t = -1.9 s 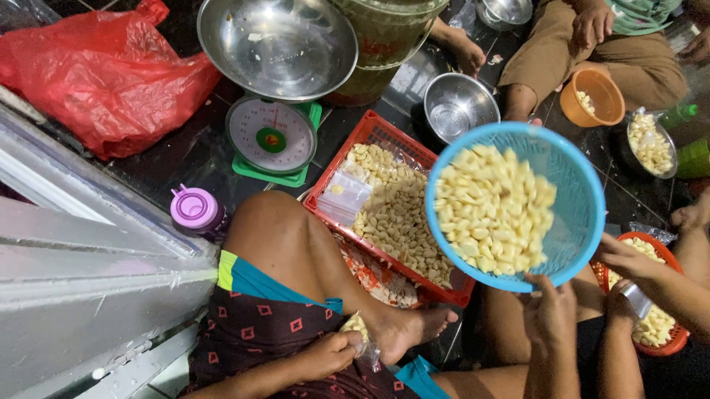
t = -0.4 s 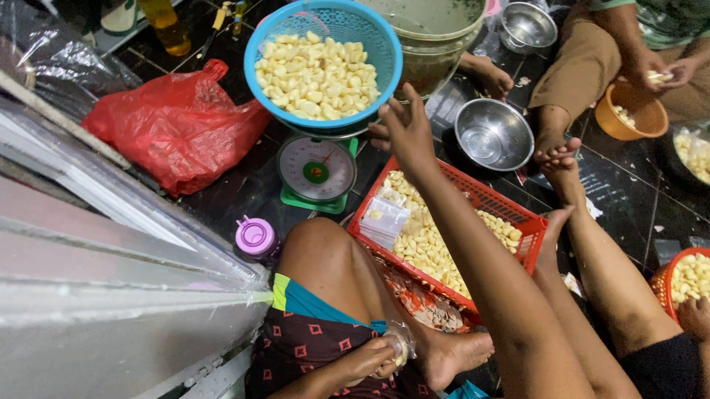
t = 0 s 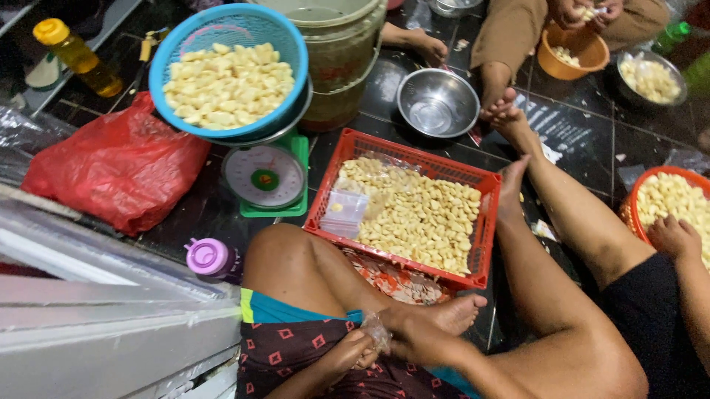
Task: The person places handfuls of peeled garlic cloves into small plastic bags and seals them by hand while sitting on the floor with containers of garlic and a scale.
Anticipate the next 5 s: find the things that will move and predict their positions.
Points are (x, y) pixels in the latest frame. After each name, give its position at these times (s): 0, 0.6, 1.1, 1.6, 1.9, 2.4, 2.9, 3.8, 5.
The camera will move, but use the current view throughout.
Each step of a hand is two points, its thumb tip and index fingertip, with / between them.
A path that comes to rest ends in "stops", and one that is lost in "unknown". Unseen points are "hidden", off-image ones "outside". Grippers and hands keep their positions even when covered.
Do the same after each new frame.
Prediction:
small plastic bag filled with garlic: (375, 334) (410, 326) (420, 342) (429, 293) (422, 288) (426, 285) (430, 281) (444, 284) (435, 284)
left hand: (372, 336)/(381, 348) (406, 335)/(420, 335) (400, 341)/(419, 336) (407, 312)/(420, 298) (410, 302)/(424, 284) (412, 307)/(428, 282) (429, 317)/(435, 285) (427, 317)/(439, 294) (423, 309)/(429, 286)
right hand: (388, 348)/(378, 339) (425, 321)/(417, 320) (437, 323)/(431, 324) (433, 298)/(436, 284) (442, 296)/(437, 288) (433, 300)/(435, 284) (444, 286)/(446, 281) (450, 292)/(453, 290) (439, 289)/(442, 285)

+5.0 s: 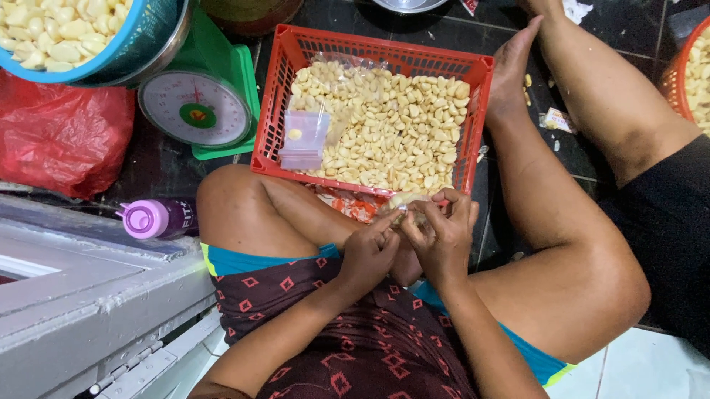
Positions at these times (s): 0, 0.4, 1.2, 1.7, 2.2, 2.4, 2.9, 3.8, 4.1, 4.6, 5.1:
small plastic bag filled with garlic: (404, 208) (409, 205) (418, 195) (402, 208) (397, 207) (400, 211) (400, 215) (394, 213) (395, 212) (389, 217) (389, 219)
left hand: (392, 236)/(400, 210) (398, 237)/(408, 204) (401, 244)/(417, 207) (403, 227)/(408, 204) (395, 221)/(401, 214) (401, 225)/(406, 212) (393, 220)/(396, 216) (399, 226)/(396, 221) (394, 223)/(392, 221) (388, 227)/(380, 227) (394, 233)/(393, 218)
right hand: (409, 213)/(410, 209) (420, 203)/(423, 198) (425, 211)/(425, 207) (412, 220)/(424, 205) (411, 214)/(412, 207) (413, 216)/(417, 211) (408, 221)/(410, 218) (405, 222)/(407, 214) (407, 224)/(409, 214) (404, 229)/(403, 219) (404, 230)/(406, 219)

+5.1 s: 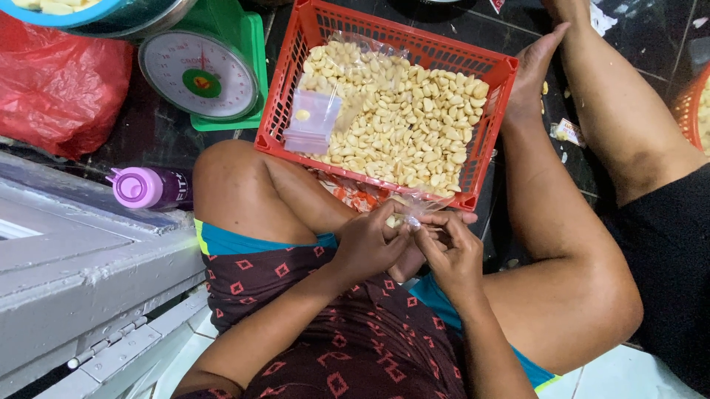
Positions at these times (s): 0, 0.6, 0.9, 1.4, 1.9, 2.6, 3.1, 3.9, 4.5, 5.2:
small plastic bag filled with garlic: (402, 218) (408, 226) (406, 215) (414, 230) (421, 262) (414, 273) (409, 249) (420, 329) (400, 242) (403, 200)
left hand: (405, 233)/(406, 218) (408, 240)/(409, 236) (409, 239)/(422, 221) (409, 247)/(414, 244) (414, 256)/(422, 260) (391, 270)/(401, 277) (389, 263)/(395, 262) (406, 318)/(397, 323) (390, 253)/(394, 259) (395, 219)/(409, 223)
right hand: (417, 231)/(419, 220) (416, 239)/(414, 228) (425, 232)/(427, 222) (424, 239)/(427, 240) (430, 242)/(426, 236) (463, 235)/(458, 228) (378, 286)/(368, 282) (413, 287)/(409, 279) (410, 268)/(404, 254) (405, 233)/(412, 228)

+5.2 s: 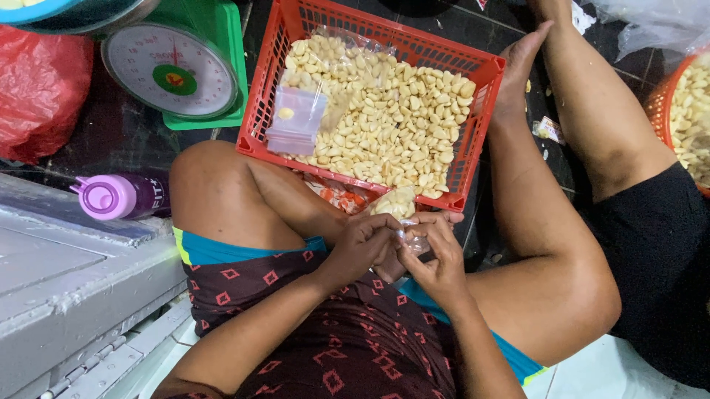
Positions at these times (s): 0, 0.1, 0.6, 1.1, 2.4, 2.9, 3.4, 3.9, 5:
small plastic bag filled with garlic: (396, 207) (393, 206) (403, 212) (411, 238) (415, 237) (416, 236) (409, 239) stops
left hand: (387, 226)/(402, 230) (387, 229)/(402, 236) (393, 226)/(408, 233) (396, 238)/(402, 262) (390, 252)/(401, 258) (389, 246)/(391, 273) (392, 257)/(391, 278) (388, 260)/(387, 273) (394, 260)/(402, 264)
right hand: (398, 242)/(406, 237) (403, 239)/(410, 236) (413, 242)/(418, 243) (411, 262)/(430, 266) (407, 272)/(416, 253) (408, 269)/(425, 266) (408, 260)/(405, 259) (404, 277)/(406, 259) (397, 290)/(399, 288)

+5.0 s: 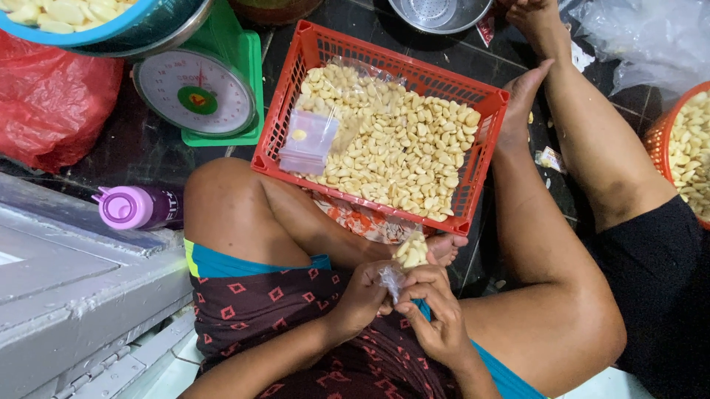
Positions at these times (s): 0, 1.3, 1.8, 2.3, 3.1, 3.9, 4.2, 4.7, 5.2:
small plastic bag filled with garlic: (407, 257) (405, 258) (480, 215) (454, 161) (491, 52) (313, 13) (420, 14) (419, 24) (419, 24)
left hand: (395, 278)/(402, 282) (393, 262)/(411, 260) (365, 265)/(385, 268) (348, 261)/(365, 262) (364, 266)/(373, 271) (366, 272)/(377, 278) (369, 272)/(376, 279) (373, 267)/(378, 273) (367, 267)/(376, 273)
right hand: (397, 306)/(400, 305) (427, 266)/(426, 261) (525, 226)/(519, 223) (489, 163)/(492, 163) (518, 31)/(518, 29) outside outside (413, 33)/(416, 33) (343, 138)/(347, 113)

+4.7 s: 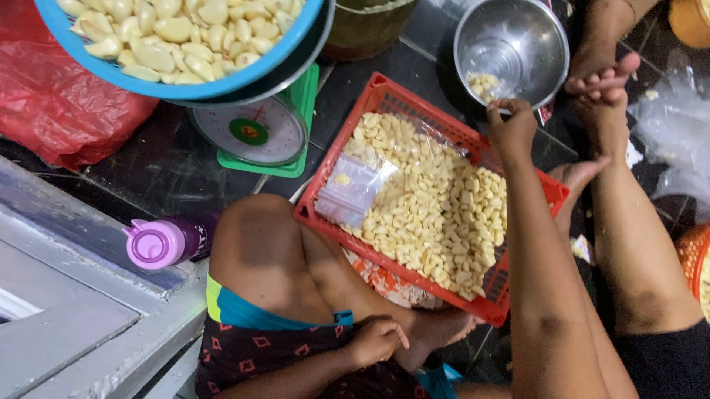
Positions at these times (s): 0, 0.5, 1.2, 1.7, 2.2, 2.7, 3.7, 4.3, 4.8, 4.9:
empty clear plastic bag: hidden hidden (439, 277) (432, 333) (419, 351) (405, 379) (418, 345) (416, 347) (428, 352) (419, 345)
left hand: (398, 339)/(403, 348) (390, 336)/(399, 345) (389, 335)/(399, 343) (397, 348)/(408, 348) (399, 347)/(405, 341) (399, 344)/(407, 341) (378, 317)/(388, 317) (385, 326)/(386, 338) (385, 323)/(389, 325) (385, 325)/(389, 325)
right hand: (493, 109)/(495, 108) (398, 204)/(408, 177) (472, 296)/(473, 277) (441, 375)/(459, 344) outside/(426, 368) outside outside outside/(459, 396) outside outside

